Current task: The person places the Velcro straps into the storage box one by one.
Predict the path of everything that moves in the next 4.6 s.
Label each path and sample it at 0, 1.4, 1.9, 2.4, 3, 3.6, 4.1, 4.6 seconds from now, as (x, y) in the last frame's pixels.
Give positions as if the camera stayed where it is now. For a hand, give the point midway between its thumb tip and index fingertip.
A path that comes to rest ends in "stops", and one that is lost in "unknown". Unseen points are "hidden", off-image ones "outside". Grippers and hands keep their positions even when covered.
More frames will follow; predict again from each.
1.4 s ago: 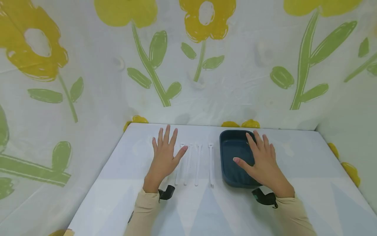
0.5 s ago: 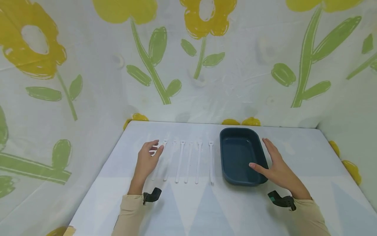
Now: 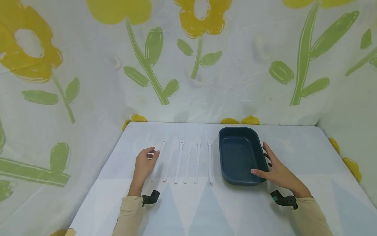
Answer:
white Velcro strap: (159, 161) (159, 161) (160, 162) (160, 162) (161, 161) (165, 160) (168, 155) (173, 151)
left hand: (155, 150) (156, 163) (156, 164) (156, 163) (158, 161) (161, 159) (165, 154) (170, 151)
right hand: (259, 156) (255, 163) unknown

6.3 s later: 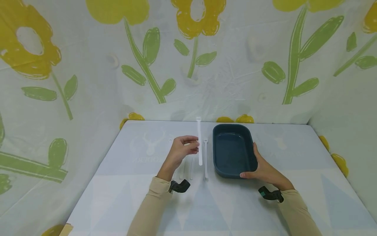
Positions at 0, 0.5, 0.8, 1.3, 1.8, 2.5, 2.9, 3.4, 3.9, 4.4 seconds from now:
white Velcro strap: (200, 142) (210, 141) (215, 141) (223, 142) (230, 144) (237, 146) (239, 148) (241, 151) (241, 153) (241, 155)
left hand: (197, 142) (207, 141) (213, 142) (222, 143) (229, 145) (236, 147) (238, 148) (240, 152) (240, 155) (240, 157)

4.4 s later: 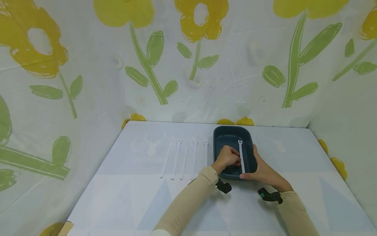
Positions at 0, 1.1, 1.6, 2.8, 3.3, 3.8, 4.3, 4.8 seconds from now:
left hand: (240, 159) (240, 153) (222, 141) (169, 138) (163, 138) (162, 140) (162, 144) (164, 147)

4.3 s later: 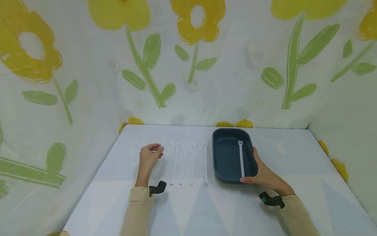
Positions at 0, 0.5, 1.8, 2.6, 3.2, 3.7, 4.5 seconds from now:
left hand: (160, 147) (162, 151) (167, 160) (168, 162) (163, 165) (161, 166) (160, 162)

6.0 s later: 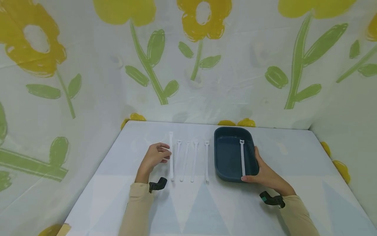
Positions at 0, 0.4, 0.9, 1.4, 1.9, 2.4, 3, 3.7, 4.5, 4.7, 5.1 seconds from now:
white Velcro strap: (171, 155) (175, 153) (181, 151) (187, 148) (196, 145) (204, 144) (212, 142) (222, 142) (232, 146) (234, 148) (236, 149)
left hand: (168, 151) (172, 149) (178, 147) (185, 143) (194, 141) (202, 139) (210, 137) (220, 137) (231, 142) (232, 143) (235, 145)

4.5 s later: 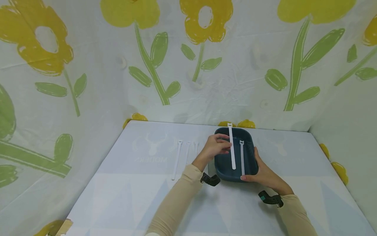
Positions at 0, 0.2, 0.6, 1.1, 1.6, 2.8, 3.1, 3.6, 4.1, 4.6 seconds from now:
white Velcro strap: (232, 146) (234, 148) (236, 149) (238, 152) (239, 154) (238, 156) stops
left hand: (231, 142) (232, 143) (234, 145) (236, 148) (237, 150) (236, 154) stops

